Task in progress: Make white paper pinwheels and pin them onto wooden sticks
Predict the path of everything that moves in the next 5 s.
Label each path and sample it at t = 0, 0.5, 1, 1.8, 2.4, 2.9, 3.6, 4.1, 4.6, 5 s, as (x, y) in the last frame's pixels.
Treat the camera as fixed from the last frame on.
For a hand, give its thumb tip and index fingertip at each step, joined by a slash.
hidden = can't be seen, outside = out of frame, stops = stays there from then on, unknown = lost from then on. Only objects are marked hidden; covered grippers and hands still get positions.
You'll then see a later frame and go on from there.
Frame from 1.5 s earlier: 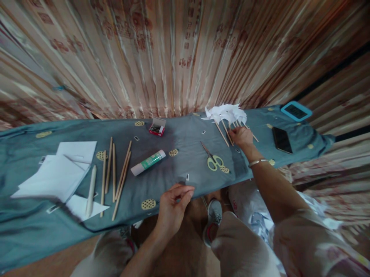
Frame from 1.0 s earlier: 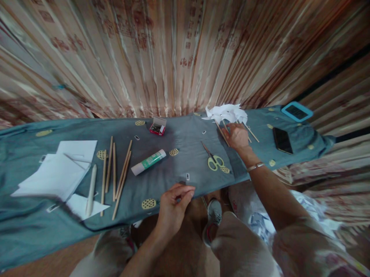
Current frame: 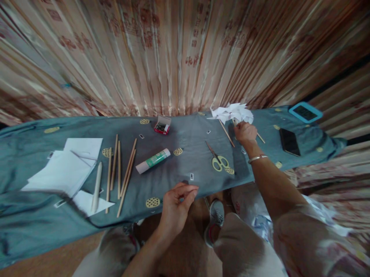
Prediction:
left hand: (196, 191)/(200, 192) (196, 192)/(200, 192) (195, 192)/(200, 193) (192, 200)/(197, 201) unknown
right hand: (236, 127)/(238, 127) (223, 131)/(226, 133) (230, 128)/(232, 130) (207, 144)/(207, 145) (191, 168)/(189, 166) stops

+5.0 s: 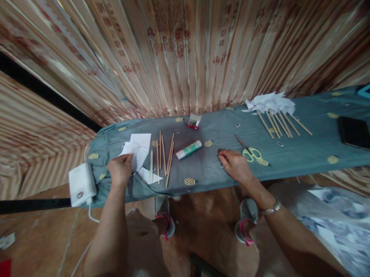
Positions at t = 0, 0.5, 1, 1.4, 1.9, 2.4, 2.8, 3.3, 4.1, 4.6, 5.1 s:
white paper square: (129, 151) (189, 156) (217, 167) (216, 166) (213, 163) (217, 164) stops
left hand: (131, 154)/(132, 155) (175, 154)/(173, 155) (209, 159)/(206, 162) (209, 162)/(203, 155) (203, 164)/(202, 157) (209, 171)/(211, 171) (208, 169)/(208, 164) (216, 183)/(224, 171) (218, 186)/(221, 172) (208, 185)/(211, 171) (199, 184)/(202, 173)
right hand: (221, 156)/(218, 155) (227, 156)/(223, 154) (233, 170)/(228, 156) (237, 170)/(227, 163) (223, 172)/(219, 172) (224, 169)/(223, 171) (224, 163)/(222, 165) (222, 163)/(222, 166) (222, 163)/(222, 165) (228, 169)/(227, 159) (237, 169)/(231, 161)

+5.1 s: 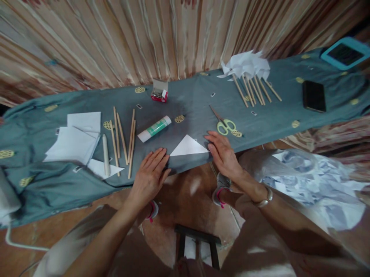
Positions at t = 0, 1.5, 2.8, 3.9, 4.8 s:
white paper square: (188, 147) (191, 151) (183, 148) (179, 147) (180, 149)
left hand: (169, 169)/(172, 156) (180, 162)/(185, 160) (181, 169)/(189, 154) (178, 168)/(190, 155) (180, 170)/(187, 154)
right hand: (209, 146)/(204, 138) (205, 154)/(201, 154) (193, 155)/(191, 153) (189, 149)/(189, 147) (189, 148)/(188, 146)

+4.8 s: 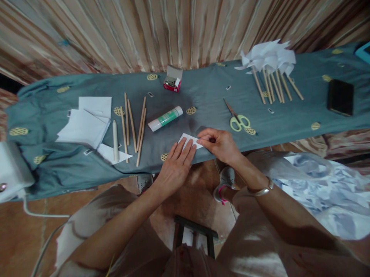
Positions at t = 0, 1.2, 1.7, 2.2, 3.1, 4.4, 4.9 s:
white paper square: (189, 142) (191, 143) (188, 145) (187, 144) (193, 123) (176, 114) (164, 104)
green-handled scissors: (236, 118) (236, 118) (236, 118) (236, 118) (236, 118) (231, 117) (207, 117)
left hand: (188, 163)/(196, 147) (187, 163)/(194, 147) (166, 173)/(175, 155) (165, 175)/(172, 158) (189, 126)/(187, 131) (167, 113)/(165, 114) (154, 103)/(154, 109)
right hand: (198, 141)/(197, 139) (202, 143)/(200, 131) (209, 141)/(205, 132) (203, 145)/(201, 139) (215, 130)/(210, 132) (235, 124)/(236, 120) (210, 121)/(208, 121)

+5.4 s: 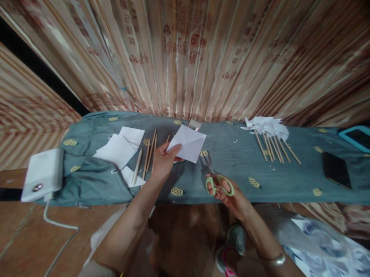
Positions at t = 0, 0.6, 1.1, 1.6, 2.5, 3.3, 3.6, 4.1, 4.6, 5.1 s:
white paper square: (187, 143) (197, 146) (198, 147) (197, 147) (198, 149) (198, 151) (199, 151) (198, 151) (199, 151) (190, 144)
green-handled scissors: (213, 176) (210, 183) (210, 183) (208, 182) (208, 181) (208, 181) (208, 180) (208, 180) (208, 181) (221, 175)
left hand: (184, 145)/(180, 146) (193, 148)/(189, 149) (194, 149)/(189, 150) (193, 149)/(188, 149) (195, 152)/(191, 152) (195, 153)/(191, 153) (195, 154)/(192, 153) (195, 154)/(191, 153) (195, 153)/(191, 152) (187, 149)/(184, 148)
right hand: (221, 182)/(210, 179) (208, 192)/(201, 183) (209, 191)/(202, 183) (205, 192)/(200, 183) (204, 191)/(200, 183) (203, 191)/(200, 183) (203, 190)/(201, 183) (203, 190)/(201, 183) (203, 190)/(200, 184) (220, 181)/(214, 176)

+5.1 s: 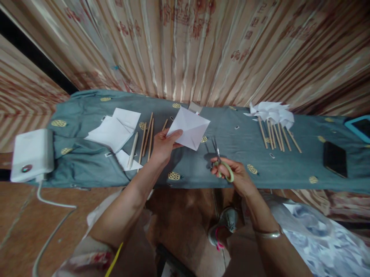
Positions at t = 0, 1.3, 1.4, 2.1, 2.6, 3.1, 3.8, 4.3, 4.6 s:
white paper square: (188, 128) (209, 147) (206, 147) (194, 140) (189, 131) (191, 133) stops
green-handled scissors: (219, 160) (228, 149) (226, 149) (215, 154) (200, 169) stops
left hand: (185, 132)/(181, 132) (214, 161)/(208, 159) (212, 159)/(207, 156) (197, 145)/(194, 146) (191, 137)/(186, 137) (193, 140)/(189, 139) stops
right hand: (218, 166)/(212, 161) (214, 155)/(221, 149) (212, 155)/(218, 149) (207, 159)/(207, 154) (195, 178)/(193, 174) stops

